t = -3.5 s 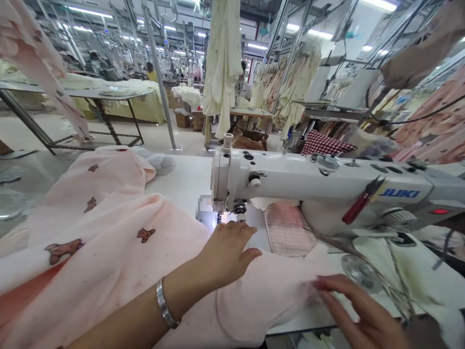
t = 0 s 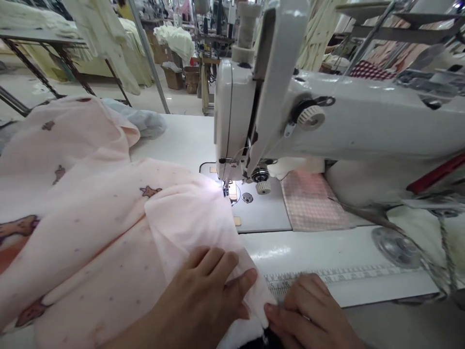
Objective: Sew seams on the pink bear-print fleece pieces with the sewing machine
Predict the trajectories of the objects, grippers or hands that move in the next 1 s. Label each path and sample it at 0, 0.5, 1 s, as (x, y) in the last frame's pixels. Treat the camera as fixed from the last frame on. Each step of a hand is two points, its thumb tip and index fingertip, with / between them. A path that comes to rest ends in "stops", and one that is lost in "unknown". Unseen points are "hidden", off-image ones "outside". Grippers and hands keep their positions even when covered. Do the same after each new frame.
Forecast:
pink bear-print fleece garment: (113, 228) (87, 225) (81, 194)
left hand: (250, 307)/(256, 273) (225, 251)/(223, 215) (212, 196)/(219, 171)

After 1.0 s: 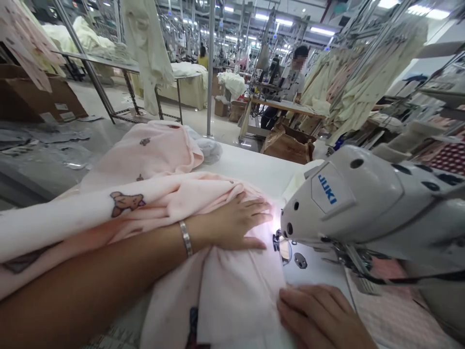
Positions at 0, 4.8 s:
pink bear-print fleece garment: (153, 208) (156, 241)
left hand: (266, 248)/(275, 219) (293, 301)/(285, 260)

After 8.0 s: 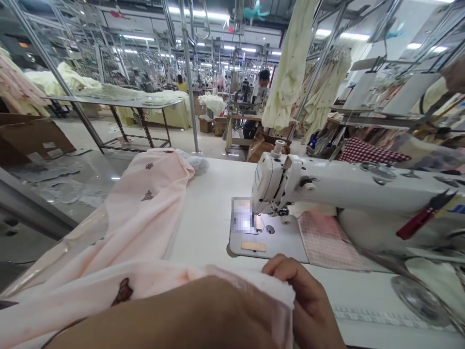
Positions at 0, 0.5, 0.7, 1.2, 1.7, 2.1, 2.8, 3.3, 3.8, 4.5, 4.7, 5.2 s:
pink bear-print fleece garment: (134, 257) (143, 291) (156, 236) (160, 240) (162, 237) (166, 229) (169, 224) (171, 213) (171, 209) (169, 213) (168, 214) (170, 209)
right hand: (277, 288)/(278, 293) (243, 343)/(248, 278) unknown

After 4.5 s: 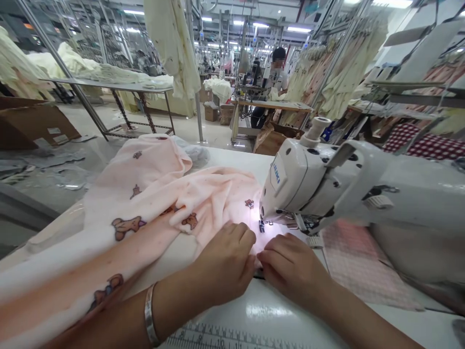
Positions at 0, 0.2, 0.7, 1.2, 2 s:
pink bear-print fleece garment: (153, 218) (151, 219) (156, 212) (155, 216) (153, 238)
left hand: (252, 257)/(254, 254) (256, 268)/(253, 261) (256, 245)/(261, 223) (257, 246)/(258, 252) unknown
right hand: (267, 257)/(262, 263) (270, 264)/(268, 272) (269, 257)/(259, 254) (288, 232)/(277, 238) (278, 251)/(271, 246)

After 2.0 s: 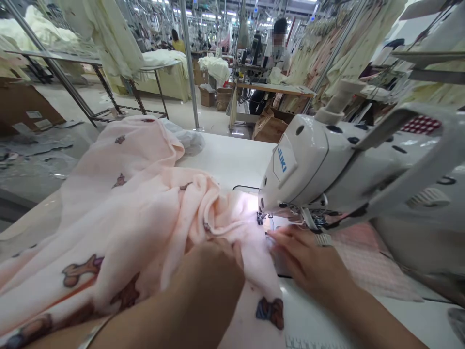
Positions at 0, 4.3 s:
pink bear-print fleece garment: (138, 233) outside
right hand: (277, 245)/(269, 238) outside/(341, 346)

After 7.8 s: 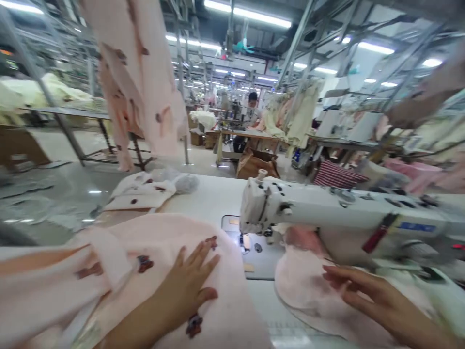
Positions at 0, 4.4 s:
pink bear-print fleece garment: (127, 281) (159, 250)
small rounded pink fleece piece: (327, 296) (299, 272)
left hand: (217, 288)/(221, 258) (236, 256)/(239, 237)
right hand: (339, 278)/(331, 265) (257, 297)/(248, 295)

